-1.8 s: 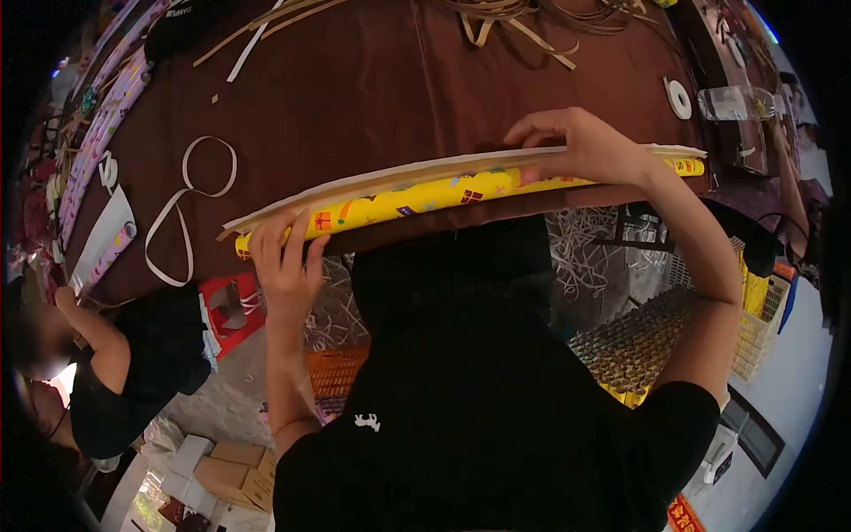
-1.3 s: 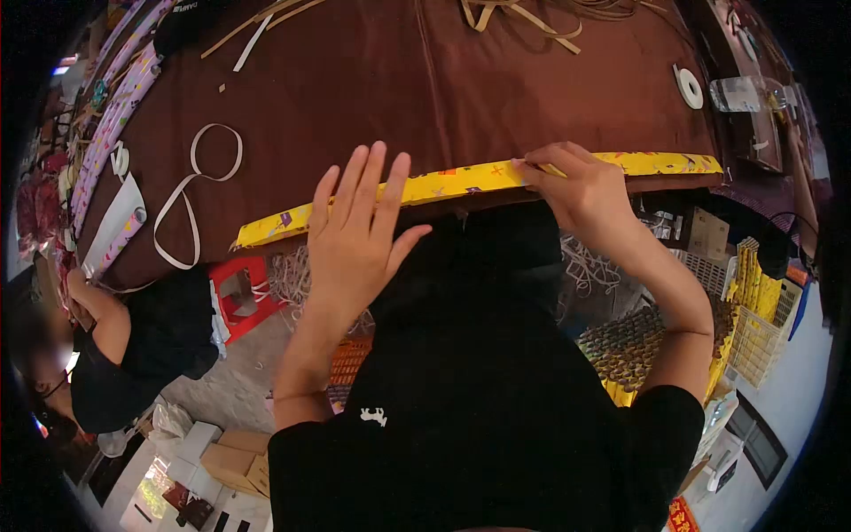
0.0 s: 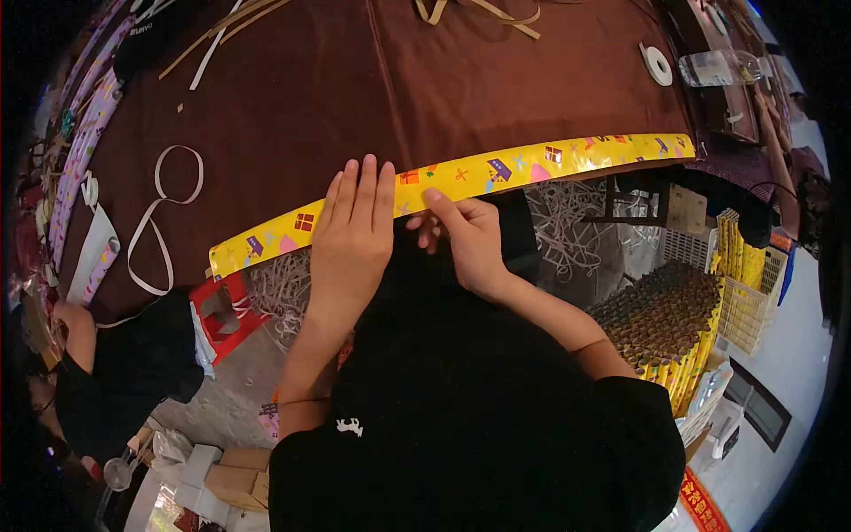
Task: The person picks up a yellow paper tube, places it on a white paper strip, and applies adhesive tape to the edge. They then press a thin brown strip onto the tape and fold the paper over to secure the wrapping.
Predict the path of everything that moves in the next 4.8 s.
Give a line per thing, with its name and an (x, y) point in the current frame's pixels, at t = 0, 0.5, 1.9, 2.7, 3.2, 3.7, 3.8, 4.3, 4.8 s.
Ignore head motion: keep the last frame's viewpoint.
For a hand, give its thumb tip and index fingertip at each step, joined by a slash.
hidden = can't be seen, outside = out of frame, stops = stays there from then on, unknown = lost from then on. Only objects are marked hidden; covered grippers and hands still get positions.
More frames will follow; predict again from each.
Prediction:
yellow patterned paper tube: (439, 181) (438, 181) (424, 187) (414, 192) (418, 192) (416, 192) (419, 191) (467, 176) (507, 167)
left hand: (377, 211)/(385, 167) (379, 209)/(383, 166) (375, 210)/(382, 168) (364, 222)/(382, 217) (383, 212)/(387, 211) (388, 221)/(388, 218) (390, 223)/(387, 220) (409, 291)/(403, 262) (425, 192)/(441, 145)
right hand: (430, 192)/(414, 214) (445, 221)/(414, 211) (470, 198)/(437, 169) (463, 197)/(435, 172) (462, 199)/(434, 174) (463, 200)/(436, 173) (464, 199)/(437, 172) (464, 202)/(444, 175) (466, 205)/(459, 175)

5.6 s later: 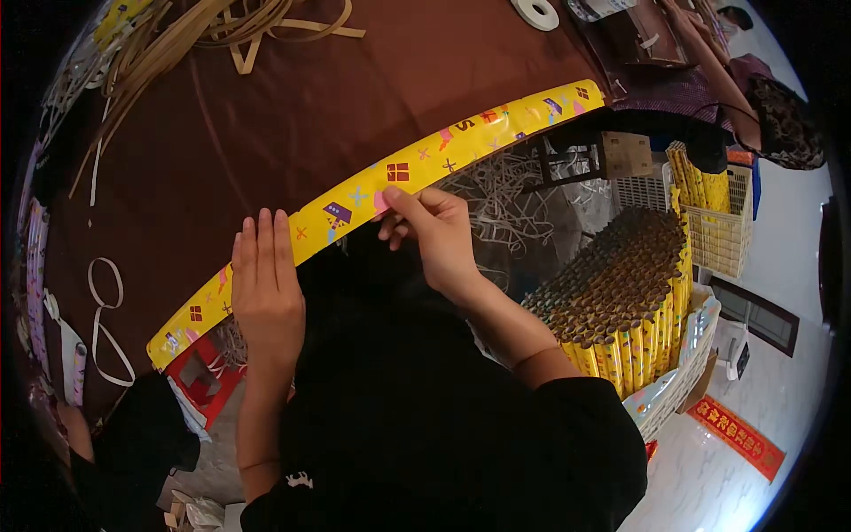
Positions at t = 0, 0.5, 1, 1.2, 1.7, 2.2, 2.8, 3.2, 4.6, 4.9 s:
yellow patterned paper tube: (352, 203) (353, 203) (354, 203) (354, 201) (358, 198) (359, 202) (376, 190) (378, 191) (386, 187) (386, 187)
right hand: (391, 193)/(379, 210) (419, 197)/(381, 203) (436, 170)/(416, 186) (425, 163)/(416, 178) (436, 189)/(418, 182) (469, 213)/(426, 181) (531, 134)/(517, 145) (523, 129)/(516, 140) (544, 118)/(529, 133) (539, 121)/(528, 128)

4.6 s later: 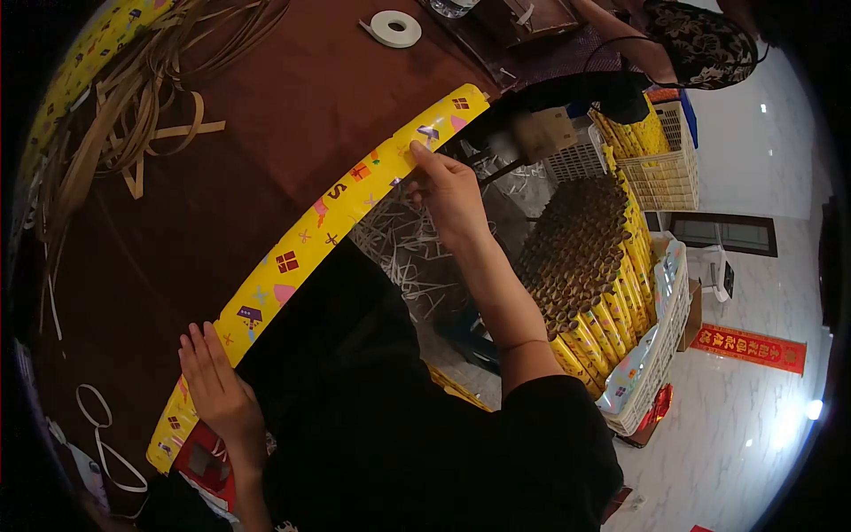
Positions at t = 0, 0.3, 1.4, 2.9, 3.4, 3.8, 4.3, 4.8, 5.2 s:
yellow patterned paper tube: (279, 273) (280, 272) (273, 276) (210, 346) (241, 292) (277, 247) (268, 254) (288, 242) (283, 242)
left hand: (210, 367)/(204, 322) (211, 369)/(203, 322) (213, 364)/(205, 322) (204, 365)/(183, 337) (223, 335)/(170, 298) (219, 297)/(172, 267) (223, 292)/(181, 263) stops
right hand: (417, 146)/(407, 165) (414, 150)/(405, 160) (446, 197)/(467, 149) (253, 313)/(207, 321) (252, 321)/(218, 319) (257, 330)/(223, 300) (312, 260)/(308, 191) (490, 97)/(482, 105) (480, 84)/(472, 86)

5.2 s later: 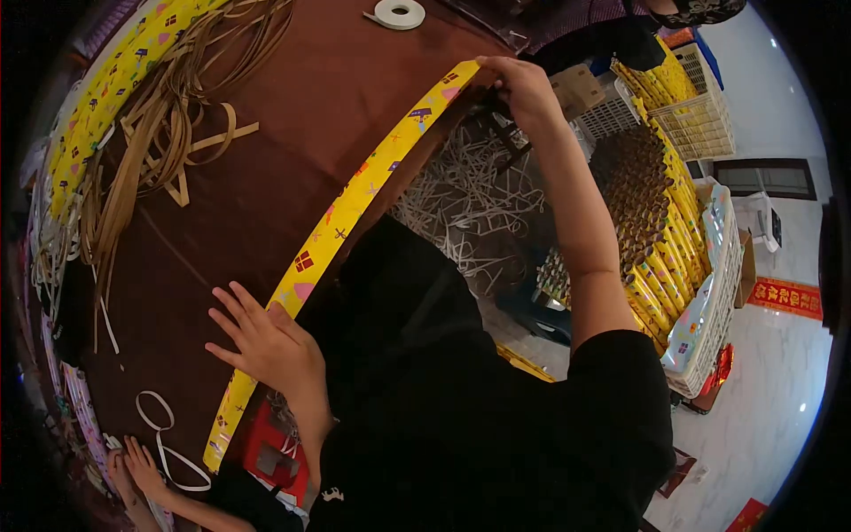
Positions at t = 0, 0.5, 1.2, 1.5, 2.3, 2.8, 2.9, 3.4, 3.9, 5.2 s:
right hand: (482, 60)/(475, 63) (479, 73)/(476, 77) (488, 79)/(512, 70) (343, 257)/(311, 231) (361, 271)/(329, 238) (408, 190)/(405, 182) (404, 178)/(396, 185) (400, 145)/(400, 165) (407, 144)/(410, 164) (384, 216)/(381, 179)

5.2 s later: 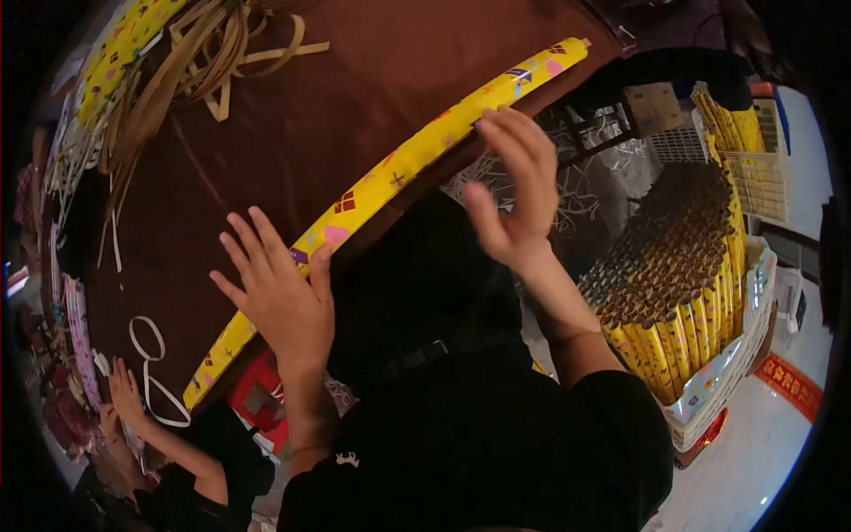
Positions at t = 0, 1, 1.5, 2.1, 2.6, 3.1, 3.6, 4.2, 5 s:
yellow patterned paper tube: (364, 199) (350, 211) (349, 213) (347, 216) (346, 216) (350, 211) (349, 213) (363, 201) (365, 200)
left hand: (322, 243)/(252, 210) (336, 260)/(255, 206) (321, 241)/(258, 206) unknown
right hand: (465, 177)/(473, 132) (363, 313)/(331, 263) (370, 278)/(370, 213) (351, 230)/(356, 245) (357, 220)/(362, 245) (365, 221)/(369, 244) (394, 186)/(393, 214) (428, 149)/(427, 180) (449, 145)/(448, 176)

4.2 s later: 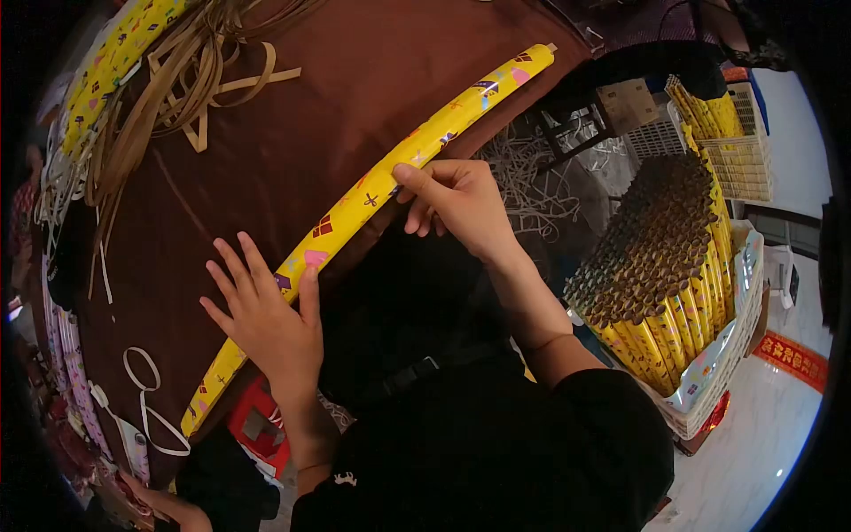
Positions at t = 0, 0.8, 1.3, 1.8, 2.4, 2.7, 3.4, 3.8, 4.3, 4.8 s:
yellow patterned paper tube: (339, 223) (342, 222) (345, 219) (347, 217) (362, 199) (367, 194) (378, 185) (385, 179) (377, 181) (374, 180)
right hand: (399, 168)/(400, 199) (419, 162)/(421, 193) (448, 136)/(453, 167) (464, 124)/(468, 151) (496, 99)/(503, 127) (450, 138)/(473, 82) (537, 86)/(578, 40) (534, 66)/(563, 45) (536, 65)/(567, 43) (539, 56)/(565, 45)

